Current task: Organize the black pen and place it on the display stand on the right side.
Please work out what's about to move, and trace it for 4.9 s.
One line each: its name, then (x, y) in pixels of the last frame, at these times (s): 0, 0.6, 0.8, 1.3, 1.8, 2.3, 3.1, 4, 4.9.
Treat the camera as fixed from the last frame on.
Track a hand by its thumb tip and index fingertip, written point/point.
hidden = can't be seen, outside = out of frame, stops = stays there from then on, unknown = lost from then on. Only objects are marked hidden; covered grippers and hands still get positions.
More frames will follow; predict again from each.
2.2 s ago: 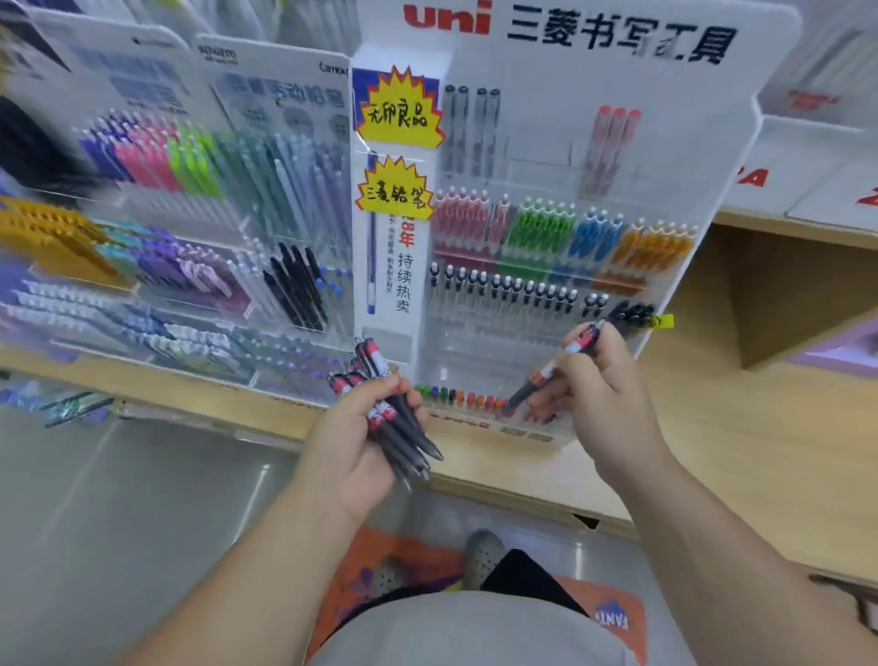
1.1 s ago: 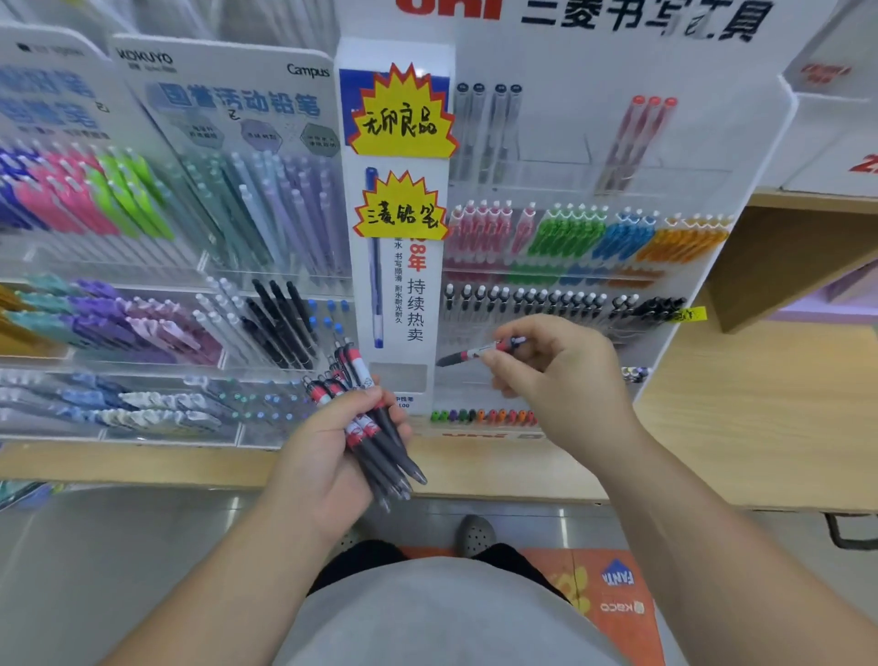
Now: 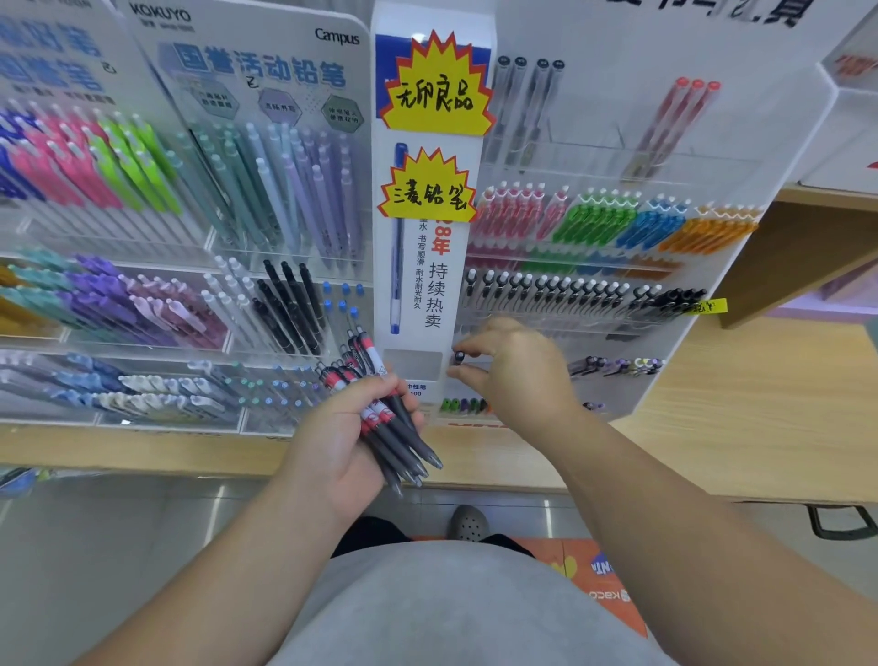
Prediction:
bunch of black pens: (383, 412) (387, 418) (384, 419) (421, 425) (437, 419) (398, 407) (407, 423) (473, 423) (420, 429)
black gel pen: hidden hidden hidden hidden (498, 391) (512, 332) (468, 358) hidden (469, 357)
black gel pen: hidden hidden hidden hidden hidden hidden hidden (505, 388) (519, 337)
left hand: (403, 376)/(406, 381) (407, 385)/(415, 390) (408, 389)/(414, 391) (467, 416)/(453, 403) (476, 392)/(473, 384) (429, 375)/(424, 366) (437, 383)/(434, 378) (518, 411)/(510, 406) (454, 383)/(442, 392)
right hand: (448, 366)/(454, 350) (451, 368)/(457, 353) (451, 360)/(456, 355) (480, 362)/(477, 351) (508, 352)/(518, 369) (518, 333)/(521, 317) (458, 368)/(468, 349) (506, 351)/(510, 357) (526, 338)/(528, 317)

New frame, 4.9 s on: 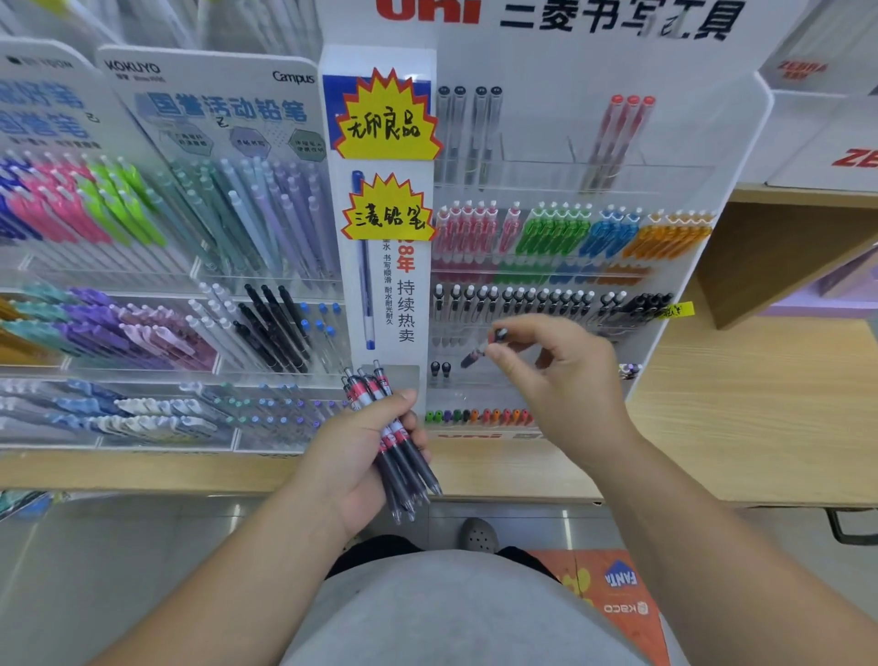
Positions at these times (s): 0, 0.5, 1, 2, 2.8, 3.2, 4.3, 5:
bunch of black pens: (392, 442) (388, 453) (387, 448) (450, 439) (403, 438) (390, 447) (433, 436) (451, 448)
black gel pen: (483, 349) (456, 368) (456, 368) hidden (457, 369) stops
black gel pen: hidden hidden hidden (483, 426) (506, 338) (474, 367) stops
left hand: (425, 396)/(414, 405) (421, 408)/(414, 413) (423, 405)/(414, 411) (510, 404)/(489, 407) (443, 381)/(425, 393) (426, 392)/(413, 396) (458, 383)/(473, 391) (499, 407)/(491, 412)
right hand: (492, 349)/(494, 328) (455, 379)/(458, 358) (454, 381)/(460, 358) (501, 368)/(515, 379) (510, 343)/(512, 319) (469, 375)/(470, 352) (492, 356)/(489, 361) (515, 374)/(507, 394)

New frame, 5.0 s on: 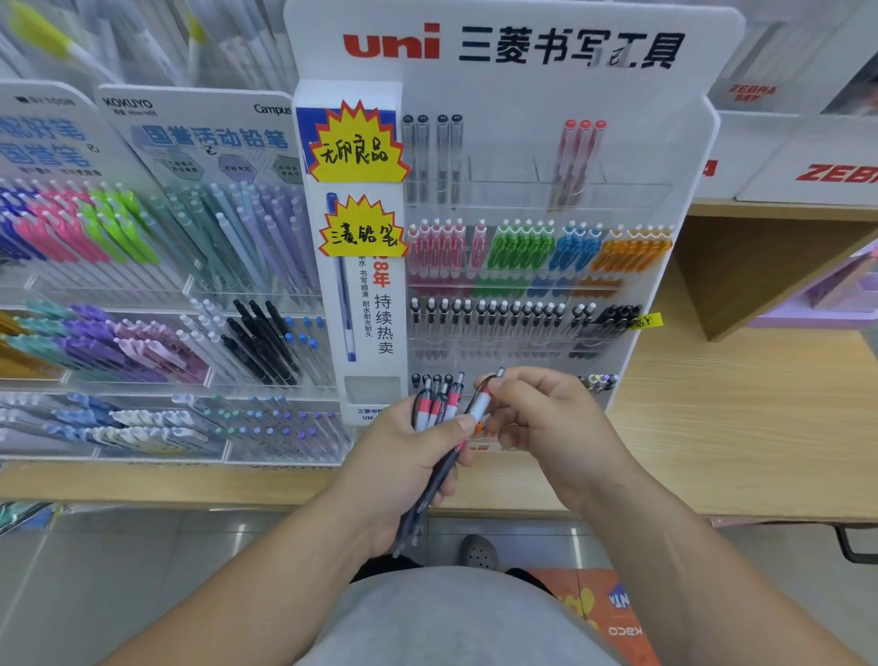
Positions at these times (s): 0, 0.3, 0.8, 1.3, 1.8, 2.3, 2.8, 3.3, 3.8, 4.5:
bunch of black pens: (424, 456) (412, 458) (380, 451) (371, 453) (374, 451) (375, 448) (395, 451) (437, 449) (412, 451) (388, 450)
black gel pen: (458, 438) (474, 422) (486, 354) (469, 372) (463, 382) stops
black gel pen: hidden hidden hidden hidden hidden hidden hidden (477, 417) (527, 344) (478, 368)
left hand: (471, 416)/(463, 421) (453, 409)/(444, 426) (409, 387)/(404, 396) (398, 391)/(391, 405) (403, 387)/(393, 406) (406, 389)/(394, 410) (440, 406)/(419, 416) (482, 409)/(482, 411) (453, 398)/(446, 407) (427, 396)/(415, 408)
right hand: (486, 383)/(479, 403) (494, 377)/(493, 391) (490, 356)/(489, 330) (463, 380)/(461, 353) (462, 392)/(462, 375) (461, 391)/(467, 374) (457, 380)/(467, 363) (501, 373)/(504, 393) (554, 320)/(550, 310) (474, 381)/(474, 358)

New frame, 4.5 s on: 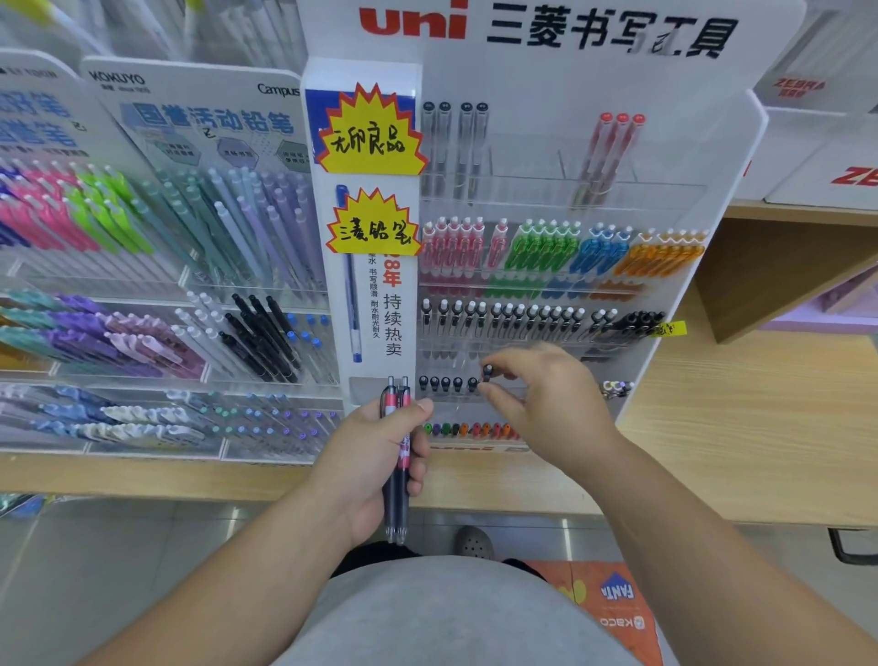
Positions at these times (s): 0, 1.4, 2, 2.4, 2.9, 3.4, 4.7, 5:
bunch of black pens: (395, 459) (441, 445) (436, 448) (430, 452) (409, 454) (411, 452) hidden hidden
black gel pen: hidden (478, 433) (537, 391) (533, 355) (493, 385) (494, 382) hidden hidden
black gel pen: hidden hidden hidden hidden hidden hidden (523, 411) (552, 386)
left hand: (437, 402)/(424, 415) (490, 420)/(493, 398) (468, 386)/(474, 409) (452, 405)/(468, 413) (430, 406)/(445, 411) (426, 410)/(447, 410) (521, 416)/(532, 418) (517, 411)/(525, 408)
right hand: (484, 386)/(484, 361) (497, 390)/(503, 403) (572, 356)/(567, 357) (543, 358)/(544, 346) (487, 389)/(494, 374) (490, 384)/(494, 369) (545, 378)/(546, 376) (577, 364)/(575, 356)

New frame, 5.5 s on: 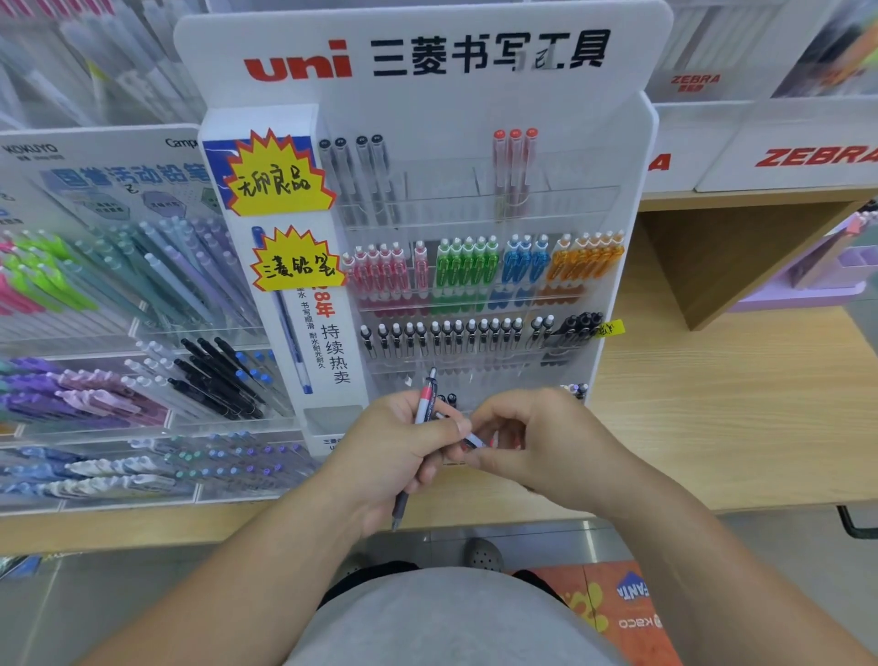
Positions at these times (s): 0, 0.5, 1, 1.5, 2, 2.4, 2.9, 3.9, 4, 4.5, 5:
black gel pen: (460, 427) (487, 360) (464, 390) (463, 398) stops
black gel pen: (414, 448) (379, 465) (358, 474) (356, 474) (360, 469) (378, 464) (443, 463) (482, 375) stops
left hand: (464, 424)/(459, 423) (386, 402)/(420, 426) (366, 408)/(399, 430) (365, 407)/(396, 429) (365, 411)/(398, 424) (385, 412)/(419, 418) (468, 428)/(474, 432) (408, 402)/(410, 399) (403, 403)/(405, 401) (395, 405)/(397, 406) (419, 416)/(409, 391)
right hand: (464, 457)/(466, 441) (489, 366)/(483, 319) (460, 405)/(457, 383) (464, 408)/(462, 393) (470, 413)/(469, 406) (470, 420)/(475, 403) (482, 410)/(479, 401) (475, 386)/(475, 365) (472, 381)/(473, 362) stops

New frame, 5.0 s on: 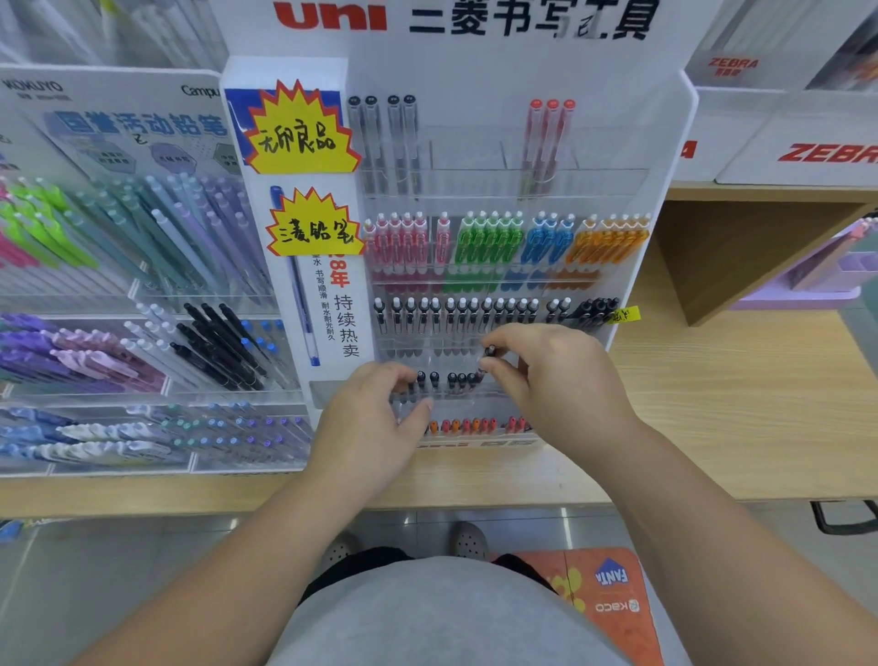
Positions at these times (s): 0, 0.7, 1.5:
black gel pen: (488, 358) (498, 358) (494, 378)
left hand: (428, 393)/(418, 369) (405, 377)/(403, 364) (405, 376)/(403, 368)
right hand: (486, 356)/(487, 343) (510, 343)/(511, 331) (483, 375)/(485, 364)

